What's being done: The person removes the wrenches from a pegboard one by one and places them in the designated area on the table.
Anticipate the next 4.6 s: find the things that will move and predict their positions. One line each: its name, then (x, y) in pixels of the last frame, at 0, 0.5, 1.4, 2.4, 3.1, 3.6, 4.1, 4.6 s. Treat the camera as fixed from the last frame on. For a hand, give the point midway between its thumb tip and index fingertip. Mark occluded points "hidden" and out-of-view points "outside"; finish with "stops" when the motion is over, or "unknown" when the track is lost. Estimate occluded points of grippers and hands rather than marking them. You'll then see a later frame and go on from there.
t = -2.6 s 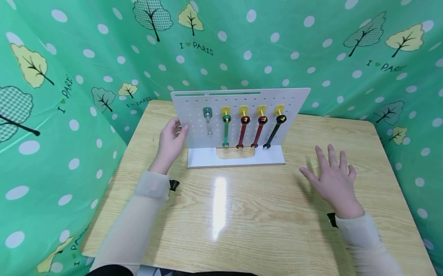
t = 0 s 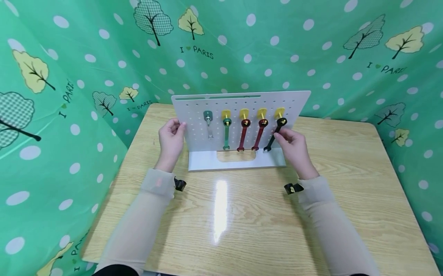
black combination wrench: (275, 135) (275, 138) (279, 148) (281, 150) (283, 150) (287, 153) (293, 156) (298, 161)
right hand: (273, 132) (274, 135) (277, 142) (280, 141) (281, 142) (286, 145) (292, 149) (296, 152)

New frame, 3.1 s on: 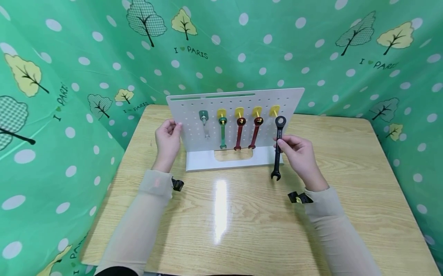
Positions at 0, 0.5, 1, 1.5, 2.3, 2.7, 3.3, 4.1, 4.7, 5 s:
black combination wrench: (278, 148) (283, 150) (289, 154) (293, 158) (299, 163) (299, 164) (299, 168) (300, 171) stops
right hand: (277, 139) (281, 143) (287, 147) (292, 149) (296, 154) (297, 156) (298, 159) (298, 162) stops

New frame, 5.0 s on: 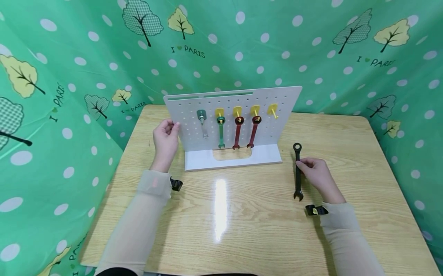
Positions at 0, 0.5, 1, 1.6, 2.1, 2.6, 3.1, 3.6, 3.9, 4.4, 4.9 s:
right hand: (296, 162) (296, 164) (295, 165) (295, 166) (295, 167) (297, 169) (298, 169) (298, 169) (298, 167) (287, 157) (284, 154)

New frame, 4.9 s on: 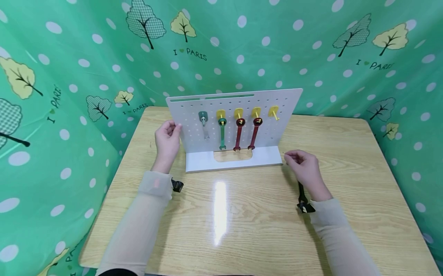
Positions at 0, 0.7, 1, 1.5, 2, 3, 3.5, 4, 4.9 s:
red combination wrench: (255, 134) (255, 134) (255, 134) (255, 134) (255, 134) (254, 136) (255, 140) (257, 143) (259, 148)
right hand: (285, 156) (274, 151) (269, 148) (263, 144) (258, 137) (252, 135) (254, 138) (255, 140) (258, 143)

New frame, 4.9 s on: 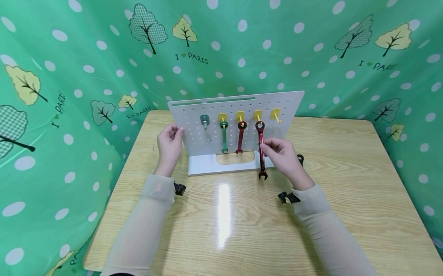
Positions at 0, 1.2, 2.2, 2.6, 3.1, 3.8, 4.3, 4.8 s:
red combination wrench: (262, 150) (262, 151) (262, 150) (263, 151) (267, 154) (273, 158) (276, 160) (280, 162)
right hand: (259, 145) (258, 145) (259, 145) (261, 148) (265, 151) (270, 155) (274, 156) (278, 158)

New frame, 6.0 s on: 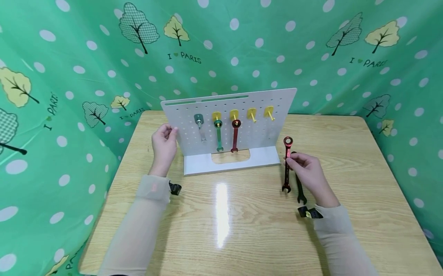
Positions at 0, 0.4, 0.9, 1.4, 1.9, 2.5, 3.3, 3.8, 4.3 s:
red combination wrench: (287, 164) (291, 167) (296, 170) (301, 173) (302, 175) (306, 175) (312, 178) stops
right hand: (286, 159) (290, 162) (294, 163) (299, 166) (300, 168) (305, 168) (310, 170) stops

